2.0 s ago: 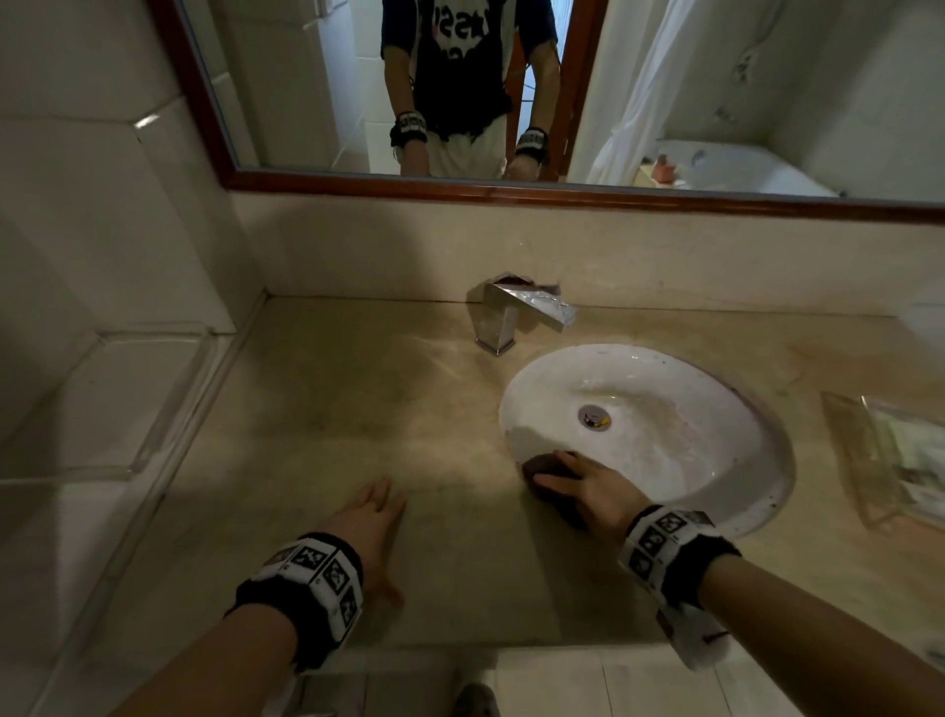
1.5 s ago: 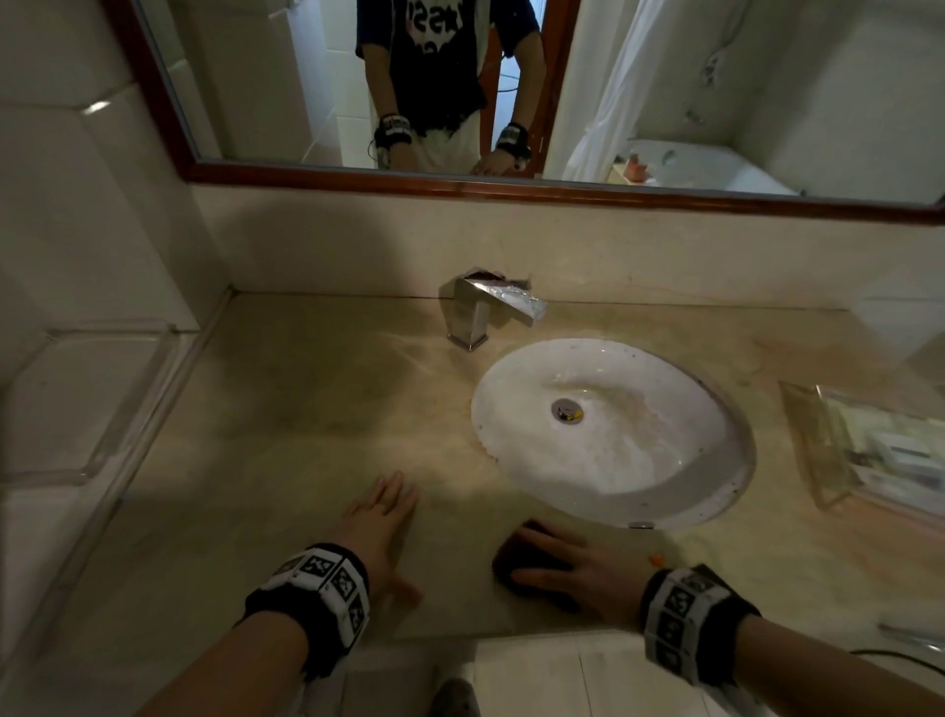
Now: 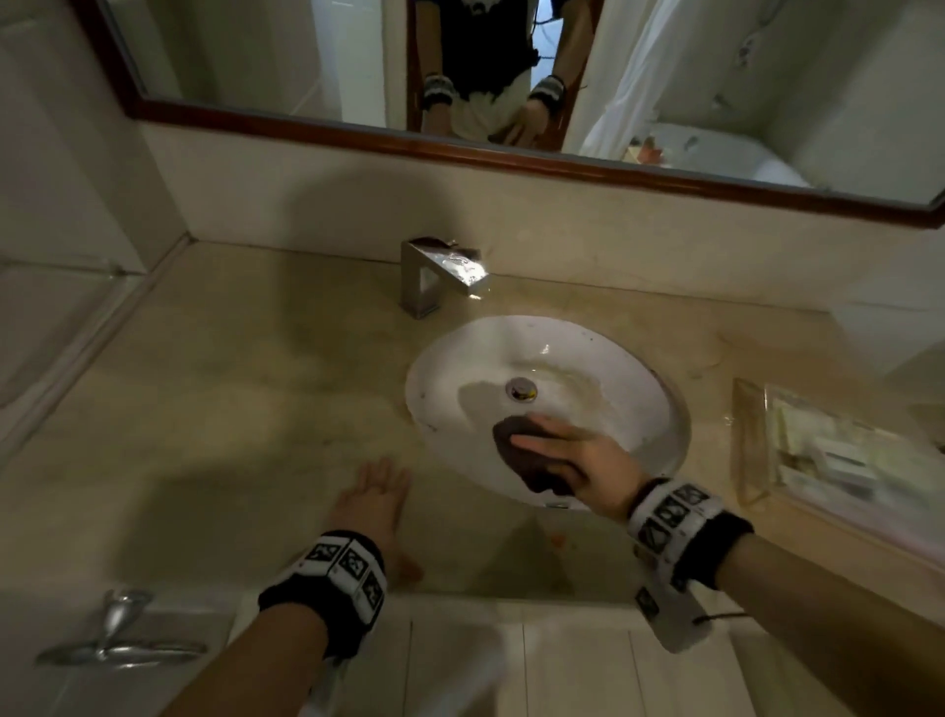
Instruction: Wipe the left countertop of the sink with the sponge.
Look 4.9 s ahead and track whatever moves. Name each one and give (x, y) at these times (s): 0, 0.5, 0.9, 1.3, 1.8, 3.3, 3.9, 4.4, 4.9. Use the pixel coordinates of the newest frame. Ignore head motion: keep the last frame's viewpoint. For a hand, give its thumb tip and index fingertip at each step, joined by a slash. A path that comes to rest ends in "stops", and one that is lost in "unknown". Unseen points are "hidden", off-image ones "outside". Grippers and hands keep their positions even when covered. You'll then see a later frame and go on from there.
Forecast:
dark sponge: (530, 454) (549, 601) (554, 589) (564, 510) (375, 472) (536, 415) (498, 276) (489, 294) (559, 282)
left hand: (419, 565)/(408, 460) (418, 568)/(406, 460) (417, 569)/(405, 461) (416, 569)/(407, 462) (356, 462)/(345, 400) (362, 355)/(360, 350) (425, 345)/(410, 315) stops
right hand: (527, 461)/(501, 436) (607, 633)/(556, 628) (586, 602)/(547, 599) (576, 509)/(534, 485) (396, 479)/(357, 459) (538, 398)/(509, 404) (508, 286)/(490, 263) (491, 297)/(474, 286) (550, 270)/(553, 272)

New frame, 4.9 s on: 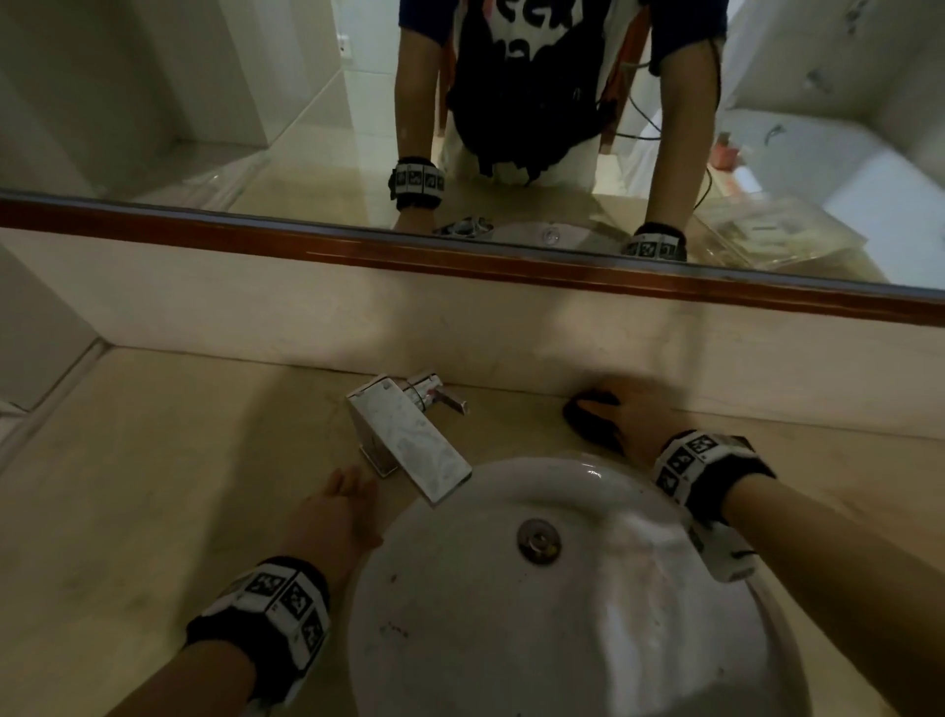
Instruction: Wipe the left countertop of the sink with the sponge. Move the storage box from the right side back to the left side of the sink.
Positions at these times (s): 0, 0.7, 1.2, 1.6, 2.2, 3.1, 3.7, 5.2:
dark sponge: (594, 420) (634, 427) (650, 440) (693, 448) (694, 471) outside outside outside
left hand: (385, 528)/(376, 468) (384, 527)/(375, 472) (385, 523)/(373, 463) (387, 523)/(377, 465) (378, 523)/(369, 467) outside outside outside
right hand: (579, 404)/(585, 399) (626, 411)/(611, 398) (660, 457)/(633, 424) (690, 447)/(670, 420) (695, 482)/(673, 457) outside outside outside

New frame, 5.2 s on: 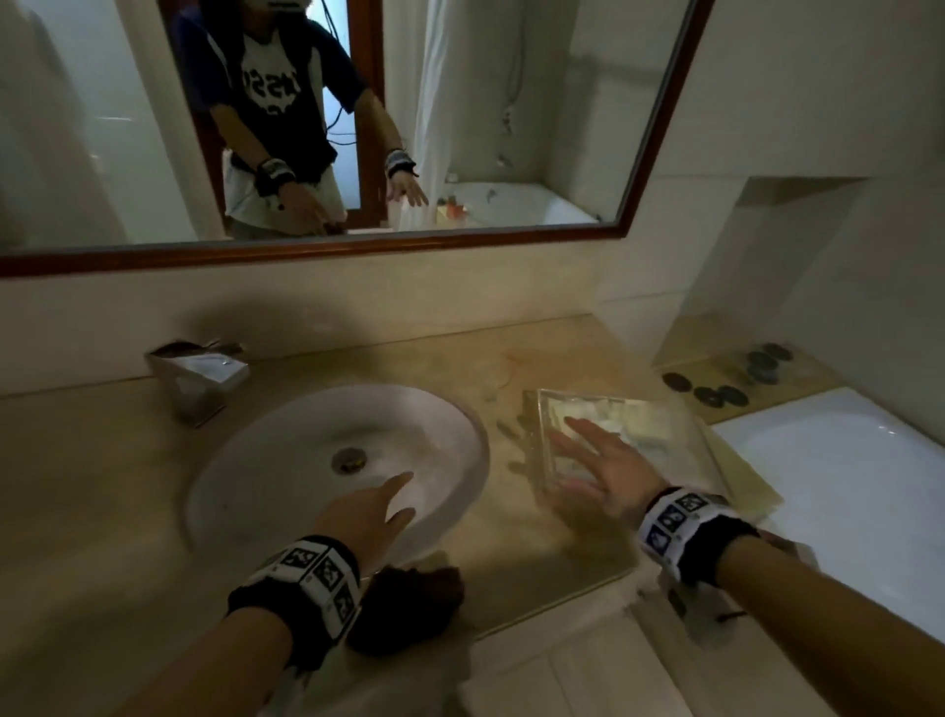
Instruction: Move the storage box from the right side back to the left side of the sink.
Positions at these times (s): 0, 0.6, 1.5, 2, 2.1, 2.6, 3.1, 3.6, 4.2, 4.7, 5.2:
clear plastic storage box: (628, 451) (621, 449) (534, 424) (254, 506) (192, 521) (11, 512) (22, 459) (19, 455) (5, 453) (9, 449) (13, 444)
left hand: (416, 500)/(417, 460) (612, 420)/(557, 381) (513, 417)/(478, 374) (169, 539)/(123, 476) (84, 558)/(39, 500) outside outside outside outside outside outside
right hand: (556, 476)/(546, 418) (699, 433)/(690, 415) (597, 418)/(611, 376) (312, 494)/(333, 424) (243, 500)/(271, 428) outside/(78, 413) (24, 424)/(74, 380) (17, 421)/(68, 377) outside stops

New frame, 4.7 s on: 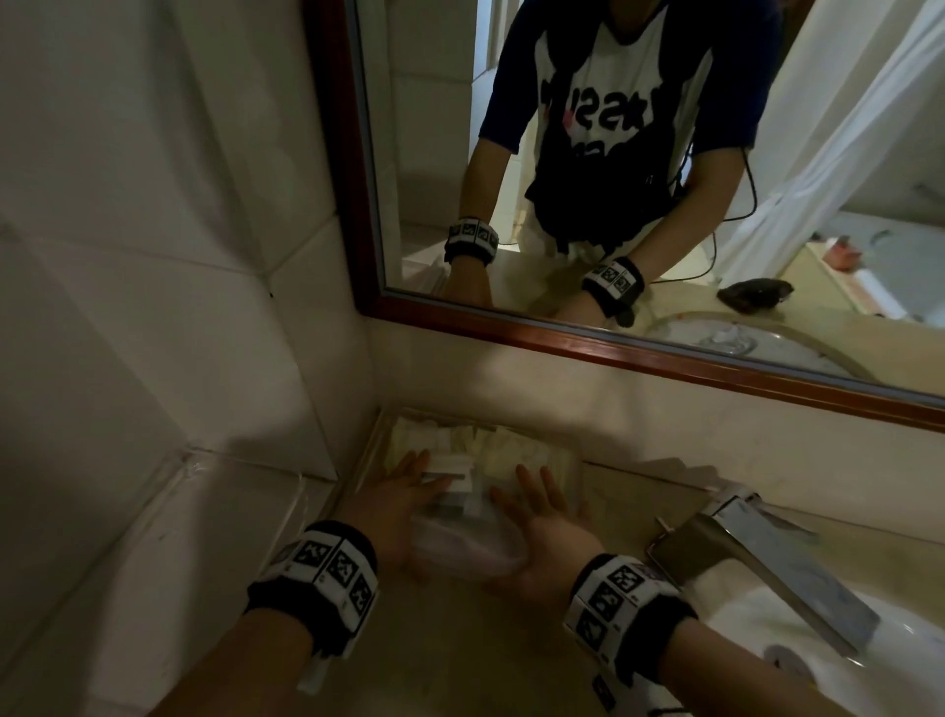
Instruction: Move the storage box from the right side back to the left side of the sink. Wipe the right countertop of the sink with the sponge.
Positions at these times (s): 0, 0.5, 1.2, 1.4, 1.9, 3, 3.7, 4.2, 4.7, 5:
clear plastic storage box: (465, 495) (465, 484) (440, 450) stops
left hand: (427, 573)/(455, 467) (418, 529)/(443, 461) (570, 564)/(564, 533) outside/(692, 703) outside outside outside outside outside outside
right hand: (483, 583)/(489, 484) (477, 571)/(484, 481) (672, 617)/(678, 600) outside outside outside outside outside outside outside

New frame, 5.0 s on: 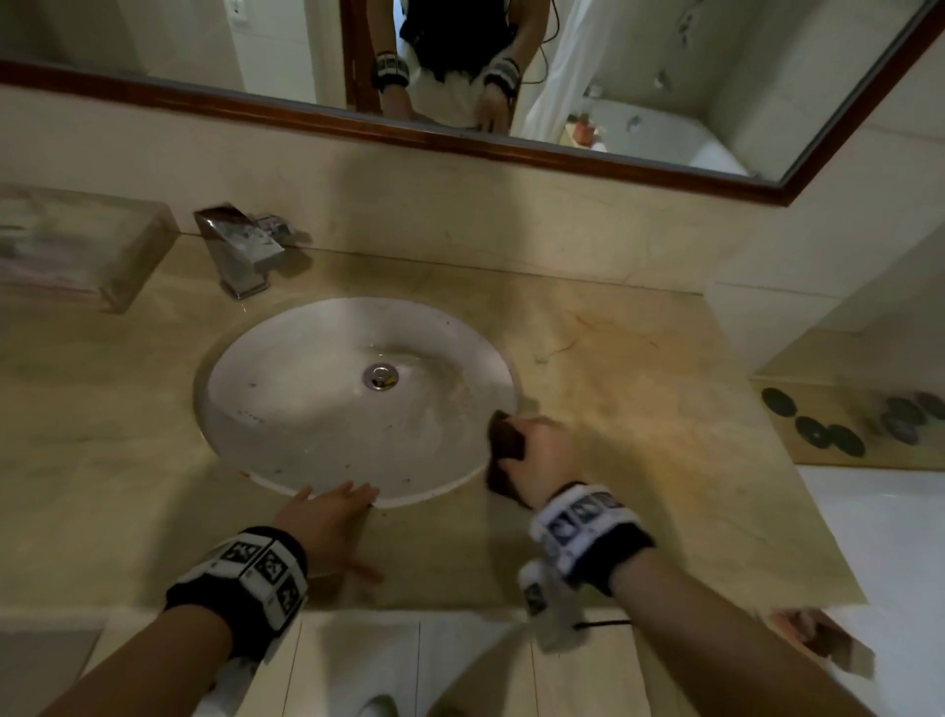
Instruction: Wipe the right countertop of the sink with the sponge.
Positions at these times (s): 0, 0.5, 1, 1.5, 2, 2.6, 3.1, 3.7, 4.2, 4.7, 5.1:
dark sponge: (506, 457) (644, 513) (479, 474) (589, 309) (560, 284) (517, 341) (595, 300) (576, 293) (628, 305) (525, 364) (667, 280)
left hand: (390, 574)/(382, 481) (451, 574)/(443, 476) (455, 557)/(447, 487) (448, 319)/(447, 293) (444, 314)/(460, 288) (439, 314)/(460, 290) (436, 314)/(459, 291) (441, 316)/(458, 294) (437, 314)/(457, 292) (447, 309)/(461, 292) (528, 342)/(527, 301)
right hand: (503, 464)/(508, 455) (627, 512)/(639, 477) (475, 464)/(471, 468) (586, 319)/(573, 305) (548, 297)/(539, 271) (514, 357)/(496, 351) (593, 311)/(575, 298) (556, 303)/(545, 308) (629, 319)/(613, 297) (521, 380)/(505, 379) (648, 286)/(643, 285)

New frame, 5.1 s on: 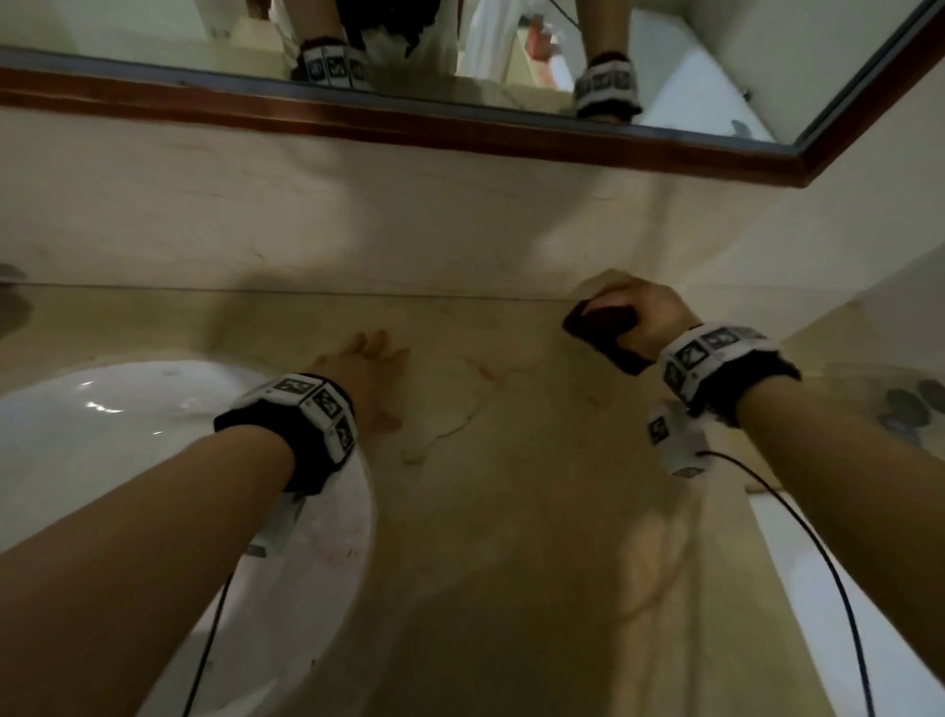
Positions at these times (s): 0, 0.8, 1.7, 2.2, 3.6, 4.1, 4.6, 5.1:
dark sponge: (605, 333) (498, 461) (655, 330) (659, 386) (683, 433) (627, 520) (364, 556) (732, 528)
left hand: (399, 421)/(405, 345) (398, 423)/(403, 352) (421, 424)/(428, 349) (420, 424)/(425, 350) (389, 472)/(402, 408) (335, 440)/(402, 407) (325, 470)/(389, 434) (361, 537)/(415, 486)
right hand: (581, 325)/(574, 323) (498, 484)/(477, 426) (658, 326)/(634, 306) (671, 402)/(645, 362) (674, 436)/(659, 408) (630, 540)/(611, 462) (367, 606)/(353, 527) (726, 530)/(704, 485)

